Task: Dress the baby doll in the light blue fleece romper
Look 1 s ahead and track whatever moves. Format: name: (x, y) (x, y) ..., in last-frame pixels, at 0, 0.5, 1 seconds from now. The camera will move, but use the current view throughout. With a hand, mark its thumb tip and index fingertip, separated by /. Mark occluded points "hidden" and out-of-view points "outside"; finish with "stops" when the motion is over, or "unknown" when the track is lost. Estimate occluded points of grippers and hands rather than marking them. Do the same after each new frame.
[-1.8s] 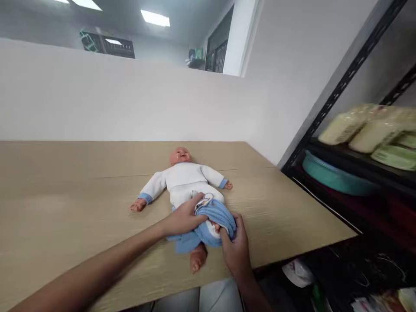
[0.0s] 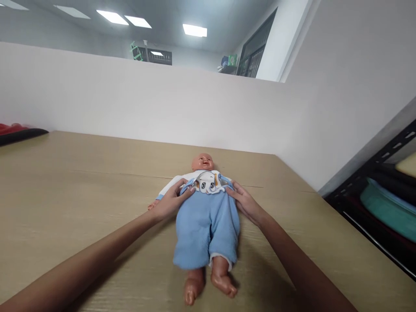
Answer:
baby doll in white top: (207, 196) (206, 187) (203, 186)
light blue fleece romper: (207, 217) (204, 203) (203, 204)
left hand: (196, 189)/(193, 191) (193, 176)/(190, 180) (183, 202)/(185, 192)
right hand: (226, 189)/(222, 184) (218, 180)/(219, 182) (228, 206)/(225, 199)

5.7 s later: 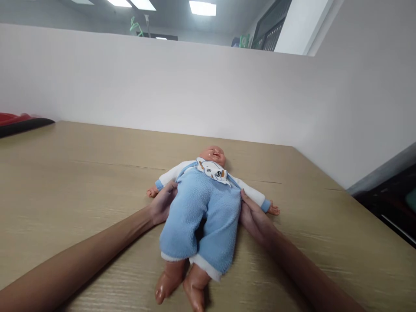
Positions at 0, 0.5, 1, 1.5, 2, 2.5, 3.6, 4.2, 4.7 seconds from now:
baby doll in white top: (207, 192) (208, 196) (210, 198) (211, 199) (210, 201) (206, 196) (205, 192) stops
light blue fleece romper: (203, 211) (205, 215) (209, 219) (206, 217) (204, 216) (204, 217) (203, 213) stops
left hand: (186, 188)/(184, 190) (185, 184)/(186, 188) (182, 177)/(181, 180) (181, 183)/(182, 183) (178, 186)/(179, 186) (176, 169)/(174, 171) unknown

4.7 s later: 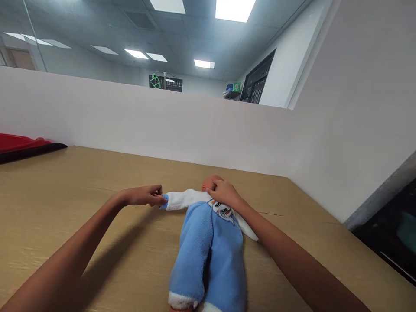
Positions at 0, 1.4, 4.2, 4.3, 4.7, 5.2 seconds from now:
baby doll in white top: (213, 220) (210, 222) (205, 221) (204, 222) (207, 223) (211, 222)
light blue fleece romper: (211, 244) (211, 243) (199, 248) (199, 248) (202, 250) (208, 247)
left hand: (167, 202)/(159, 201) (219, 207)/(219, 198) (223, 195)/(222, 194) (223, 196)/(221, 195) (219, 196)/(221, 192) (205, 200)/(202, 198)
right hand: (209, 191)/(211, 192) (261, 242)/(257, 220) unknown

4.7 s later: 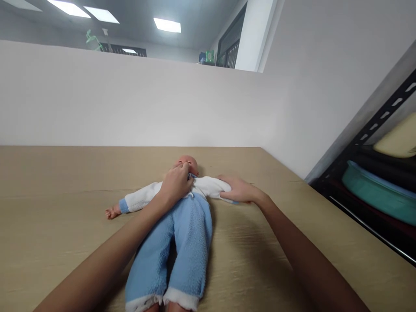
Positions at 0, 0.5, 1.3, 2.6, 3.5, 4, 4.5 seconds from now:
baby doll in white top: (178, 206) (180, 206) (182, 205) (187, 197) (169, 197) hidden hidden
light blue fleece romper: (174, 234) (175, 232) (180, 230) (169, 230) (149, 229) (148, 233) hidden
left hand: (189, 176)/(190, 172) (167, 184)/(166, 183) (156, 198)/(157, 200) (195, 129)/(201, 141) (152, 142)/(168, 144) unknown
right hand: (221, 194)/(212, 182) (217, 200)/(209, 191) (212, 201)/(217, 198) (221, 210)/(223, 205) (184, 204)/(189, 203) (179, 203)/(184, 207) unknown

